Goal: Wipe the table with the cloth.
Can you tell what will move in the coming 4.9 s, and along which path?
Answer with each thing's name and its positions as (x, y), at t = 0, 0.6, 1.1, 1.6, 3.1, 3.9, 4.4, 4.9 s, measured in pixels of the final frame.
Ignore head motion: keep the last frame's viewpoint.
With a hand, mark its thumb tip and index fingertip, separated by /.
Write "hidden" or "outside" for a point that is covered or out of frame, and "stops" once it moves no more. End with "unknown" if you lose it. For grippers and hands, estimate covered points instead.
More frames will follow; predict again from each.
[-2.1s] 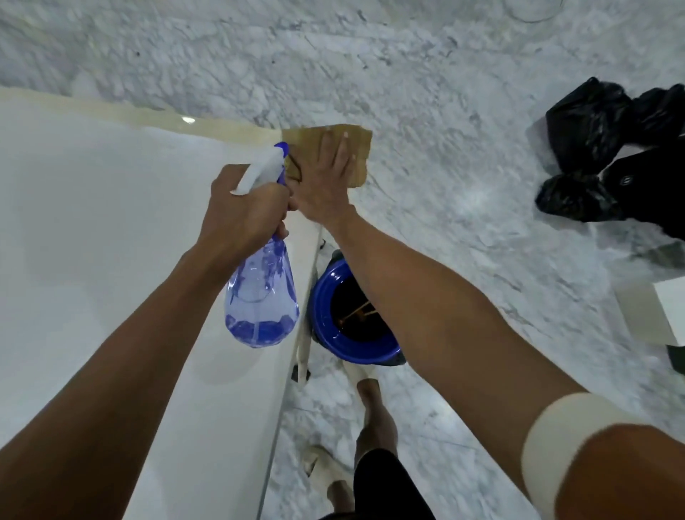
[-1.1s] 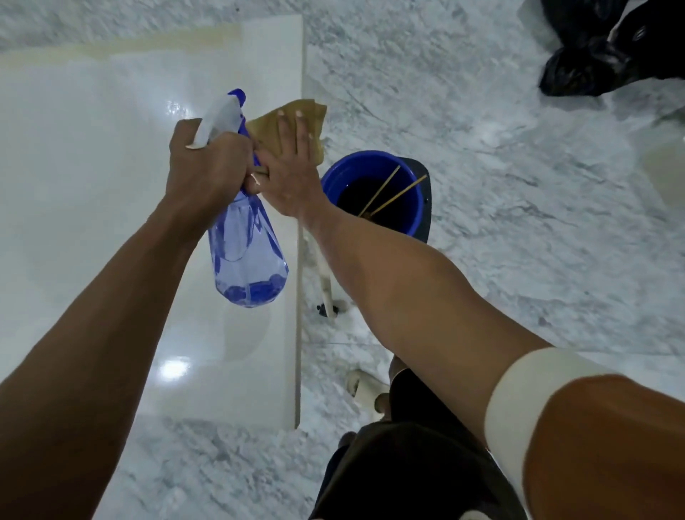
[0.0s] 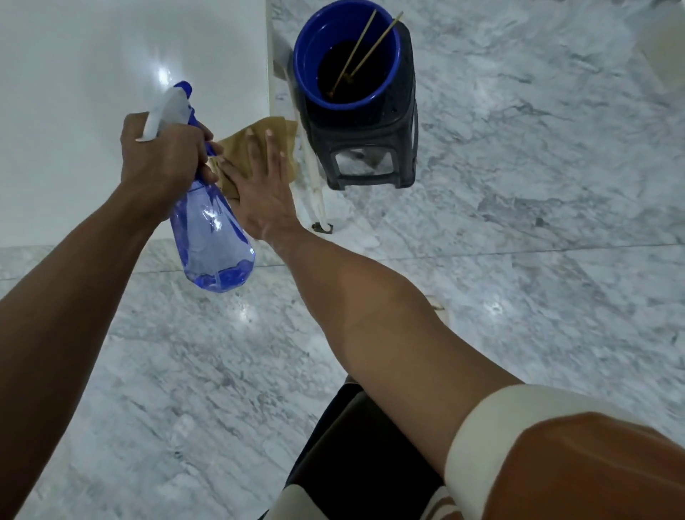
blue spray bottle: (201, 198) (233, 307) (294, 359) (421, 53) outside outside outside outside
folded brown cloth: (255, 153) (264, 245) (410, 244) outside outside outside outside outside
left hand: (194, 153)/(204, 146) (218, 259)/(233, 248) (293, 284)/(321, 267) outside outside outside outside outside
right hand: (227, 190)/(225, 155) (246, 285)/(248, 267) (451, 188)/(415, 198) outside outside outside outside outside

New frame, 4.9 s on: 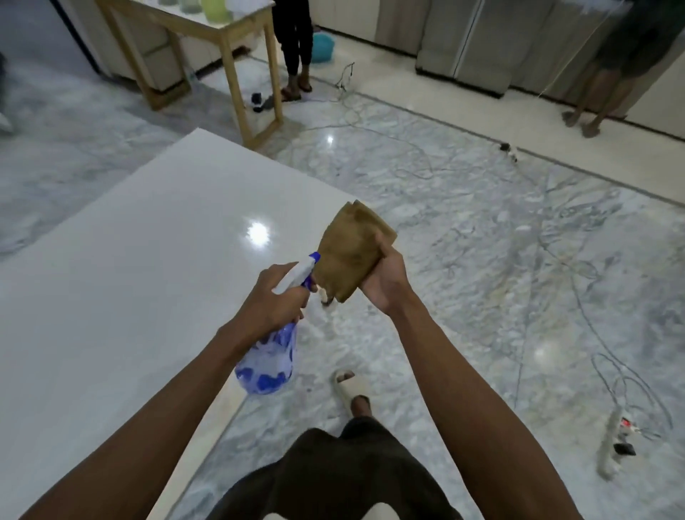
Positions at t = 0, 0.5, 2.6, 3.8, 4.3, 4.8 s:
blue spray bottle: (275, 332) (308, 239) (157, 412) outside outside hidden
folded brown cloth: (352, 250) (348, 180) (302, 283) (165, 455) outside outside
left hand: (296, 293)/(302, 298) (322, 199)/(322, 209) (152, 371)/(167, 357) outside outside outside
right hand: (378, 234)/(354, 237) (363, 161)/(344, 168) (270, 298)/(278, 275) (127, 484)/(147, 440) outside outside

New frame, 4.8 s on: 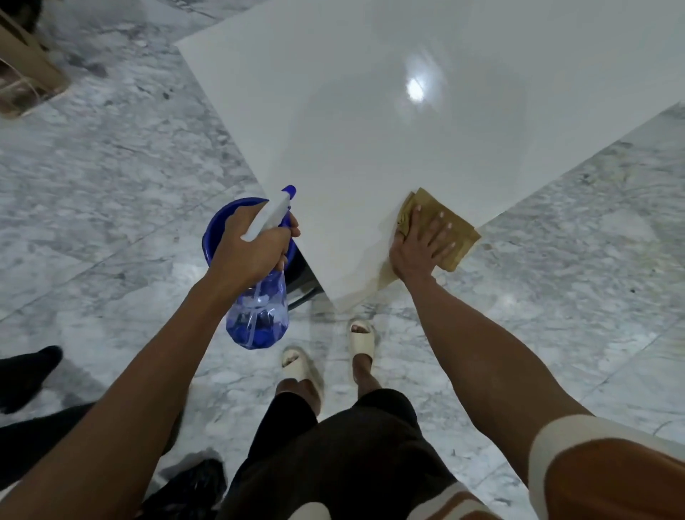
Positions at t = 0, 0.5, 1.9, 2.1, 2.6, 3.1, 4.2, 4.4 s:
blue spray bottle: (262, 279) (182, 309) (459, 243) (618, 217) outside outside outside outside
folded brown cloth: (438, 228) (355, 282) (599, 222) outside outside outside outside outside
left hand: (276, 241)/(292, 236) (209, 274)/(226, 270) (535, 208)/(543, 218) outside outside outside outside outside
right hand: (399, 235)/(421, 212) (314, 285)/(338, 261) outside/(625, 203) outside outside outside outside outside

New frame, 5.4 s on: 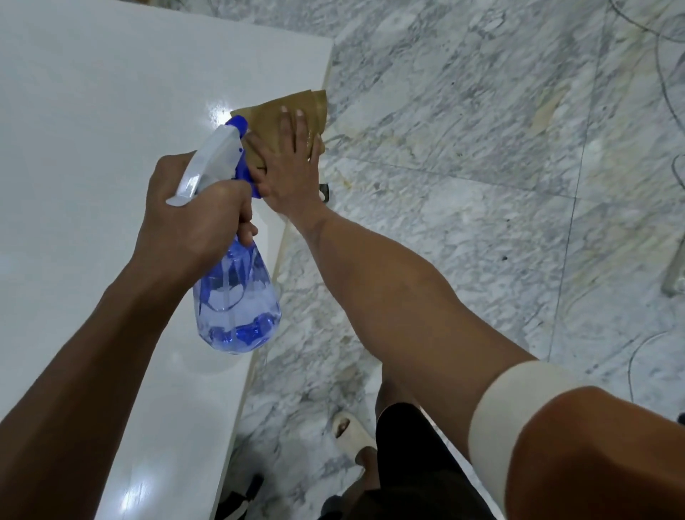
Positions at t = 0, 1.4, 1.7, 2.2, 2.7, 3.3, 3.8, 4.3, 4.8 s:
blue spray bottle: (232, 249) outside outside outside outside outside outside outside outside
folded brown cloth: (280, 131) (197, 450) (177, 516) outside outside outside outside outside outside
left hand: (236, 199)/(241, 192) outside outside outside outside outside outside outside outside
right hand: (254, 163)/(254, 132) (169, 492)/(166, 459) outside outside outside outside outside outside outside

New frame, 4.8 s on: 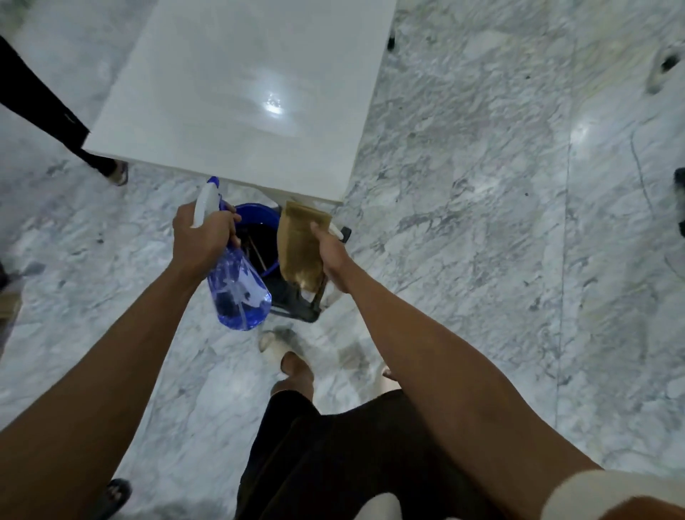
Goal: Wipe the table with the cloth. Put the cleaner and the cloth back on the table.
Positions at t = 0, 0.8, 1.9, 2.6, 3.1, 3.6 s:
blue spray bottle: (230, 264) outside outside outside (129, 3) (127, 3)
folded brown cloth: (303, 246) (76, 217) (28, 24) (116, 59) (159, 113) (150, 105)
left hand: (223, 231)/(233, 224) outside outside outside (143, 2)/outside (138, 1)/(129, 1)
right hand: (307, 221)/(302, 230) (63, 189)/(86, 204) outside/(47, 17) (118, 54)/(126, 57) (132, 112)/(165, 97) (136, 85)/(165, 101)

